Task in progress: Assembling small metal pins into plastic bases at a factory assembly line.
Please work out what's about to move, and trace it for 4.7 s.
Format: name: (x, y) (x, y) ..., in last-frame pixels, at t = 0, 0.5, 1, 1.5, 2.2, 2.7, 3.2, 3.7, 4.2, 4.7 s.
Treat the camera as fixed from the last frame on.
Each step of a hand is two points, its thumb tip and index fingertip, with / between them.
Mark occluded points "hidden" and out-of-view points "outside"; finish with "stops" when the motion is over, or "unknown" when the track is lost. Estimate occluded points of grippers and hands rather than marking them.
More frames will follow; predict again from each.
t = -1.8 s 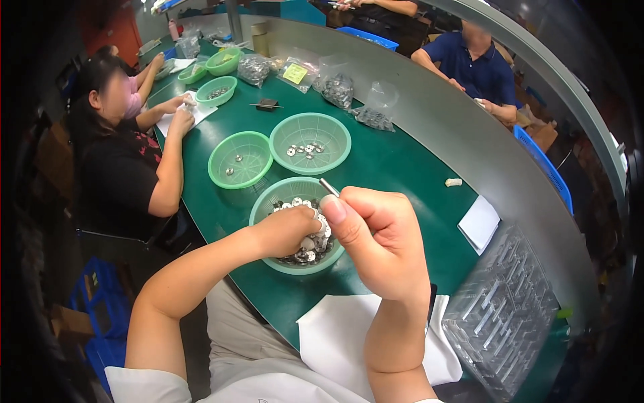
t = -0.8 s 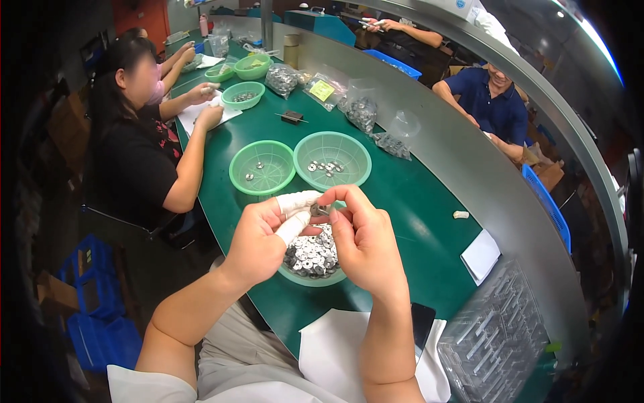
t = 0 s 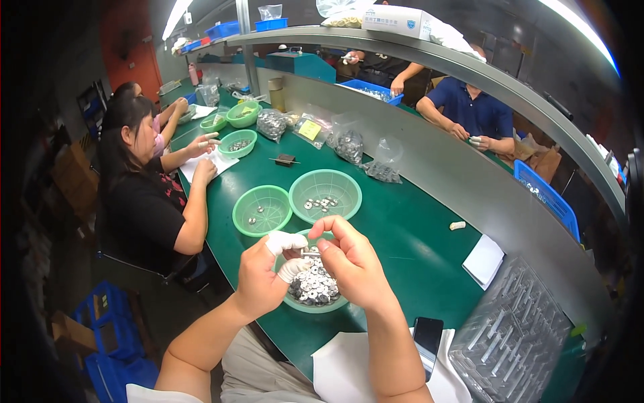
thin metal pin: (312, 253) (314, 250) (316, 256) (325, 249) (337, 238) (336, 234) (325, 238) (322, 244) (321, 249) (314, 248)
small silver disc with hole: hidden hidden hidden hidden hidden hidden (317, 237) (313, 243) (311, 248) (302, 246)
left hand: (307, 260)/(302, 244) (304, 243)/(307, 261) (314, 267)/(314, 244) (301, 241)/(314, 260) (321, 290)/(328, 280) (320, 258)/(325, 255) (311, 244)/(323, 237) (305, 243)/(311, 233) stops
right hand: (322, 242)/(314, 234) (324, 239)/(314, 235) (320, 239)/(314, 235) (323, 240)/(317, 233) (349, 227)/(343, 222) (347, 223)/(341, 218) (334, 230)/(330, 219) (333, 231)/(324, 224) (328, 233)/(322, 231) (324, 227)/(317, 231)

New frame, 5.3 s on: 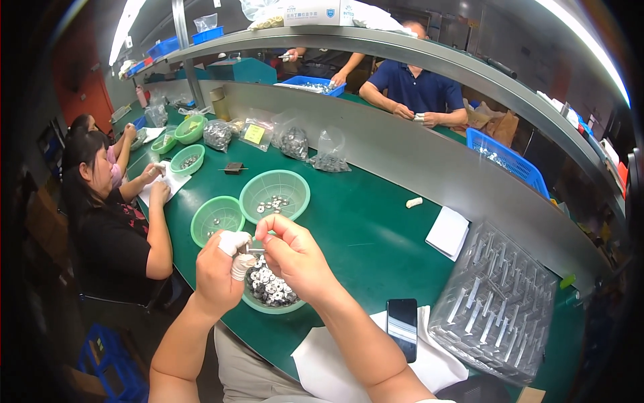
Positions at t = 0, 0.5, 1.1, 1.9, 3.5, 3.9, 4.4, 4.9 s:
thin metal pin: (257, 251) (270, 232) (276, 230) (285, 227) hidden (285, 221) stops
small silver disc with hole: (247, 250) (254, 254) (262, 259) (288, 224) hidden hidden hidden hidden
left hand: (255, 251)/(248, 242) (228, 232)/(274, 254) (247, 248)/(277, 248) (267, 202)/(287, 204) (297, 278)/(298, 270) (303, 234)/(300, 229) (280, 226)/(288, 217) (284, 231)/(289, 217)
right hand: (262, 234)/(258, 237) (284, 227)/(278, 215) (266, 255)/(267, 255) (294, 205)/(299, 234) unknown

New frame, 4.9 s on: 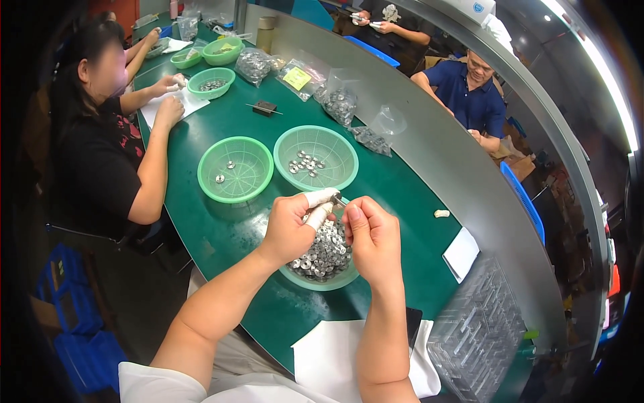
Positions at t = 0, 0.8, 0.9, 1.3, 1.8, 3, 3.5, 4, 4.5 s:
thin metal pin: (342, 201) (348, 220) (348, 217) (351, 218) (360, 214) (368, 211) (343, 204) stops
small silver disc with hole: (334, 197) (337, 218) (338, 215) (337, 215) hidden hidden hidden hidden hidden
left hand: (326, 209)/(336, 194) (337, 214)/(341, 220) (333, 210)/(342, 215) (341, 221)/(351, 205) (335, 212)/(345, 200) (324, 261)/(331, 256) (323, 202)/(334, 191) (324, 208)/(335, 190) (323, 212)/(334, 192)
right hand: (350, 205)/(345, 223) (357, 206)/(350, 213) (360, 204)/(352, 208) (366, 202)/(359, 203) (379, 201)/(369, 200) (388, 200)/(378, 198) (356, 203)/(343, 215) (348, 204)/(338, 219) (342, 205)/(336, 217)

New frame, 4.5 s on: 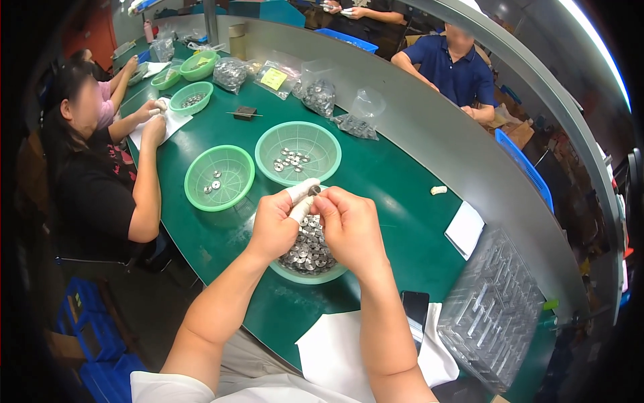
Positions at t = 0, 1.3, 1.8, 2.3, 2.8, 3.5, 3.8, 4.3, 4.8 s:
thin metal pin: (319, 194) (327, 208) (350, 194) (341, 193) (336, 193) (327, 195) (320, 197) (320, 193) (323, 200)
small silver disc with hole: (314, 190) (318, 208) hidden hidden hidden hidden hidden hidden hidden
left hand: (308, 205)/(317, 184) (318, 214)/(329, 205) (304, 180)/(302, 154) (317, 259)/(329, 248) (319, 258)/(330, 244) (306, 198)/(315, 189) (306, 199)/(316, 182) (309, 204)/(317, 180) (314, 208)/(319, 185)
right hand: (321, 195)/(318, 208) (345, 186)/(339, 212) (377, 174)/(368, 198) (365, 175)/(355, 199) (361, 176)/(351, 200) (353, 182)/(342, 207) (334, 186)/(326, 209) (325, 192)/(321, 204) (338, 187)/(331, 209)

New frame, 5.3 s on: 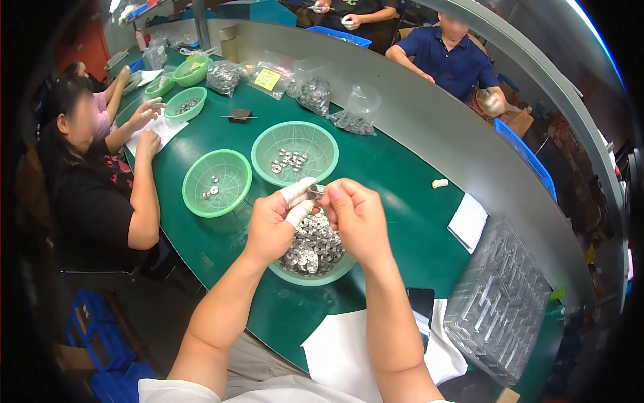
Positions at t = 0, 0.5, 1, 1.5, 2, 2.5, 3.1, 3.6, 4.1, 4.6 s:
thin metal pin: (320, 193) (320, 203) (321, 209) (325, 218) hidden hidden (358, 196) (340, 204) (307, 215) (306, 223)
small silver disc with hole: (313, 191) (307, 204) (305, 212) hidden hidden hidden (288, 163) hidden hidden hidden
left hand: (310, 205)/(312, 181) (315, 209)/(317, 206) (317, 226)/(315, 216) (320, 230)/(309, 212) (297, 226)/(313, 244) (288, 223)/(294, 263) (284, 228)/(285, 216) (295, 240)/(297, 230) (282, 213)/(293, 196) (281, 217)/(292, 205)
right hand: (331, 183)/(324, 205) (342, 179)/(336, 204) (343, 186)/(342, 209) (344, 181)/(350, 215) (307, 199)/(287, 231) (297, 227)/(321, 258) (393, 182)/(378, 209) (365, 189)/(357, 216) (317, 210)/(305, 214) (318, 213)/(305, 219)

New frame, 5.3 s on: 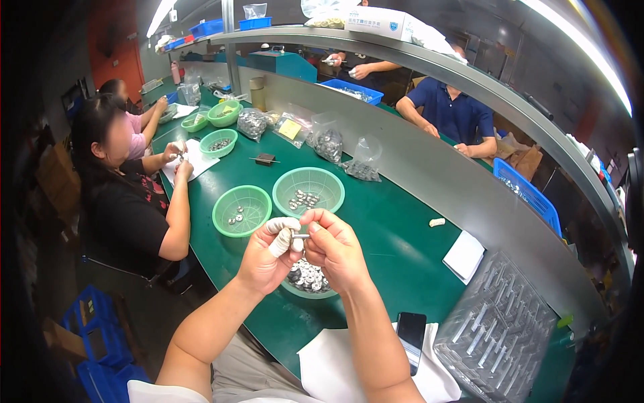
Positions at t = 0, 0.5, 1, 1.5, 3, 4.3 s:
thin metal pin: (302, 236) (303, 233) (293, 241) hidden (326, 227) (300, 235)
left hand: (284, 232)/(294, 225) (291, 239)/(296, 225) (293, 248)/(293, 236) (277, 230)/(312, 251) (297, 261)/(298, 258) (292, 247)/(293, 225)
right hand: (310, 221)/(301, 221) (312, 222)/(309, 217) (303, 232)/(292, 233) (305, 243)/(302, 234) (338, 223)/(336, 218) (310, 233)/(305, 230)

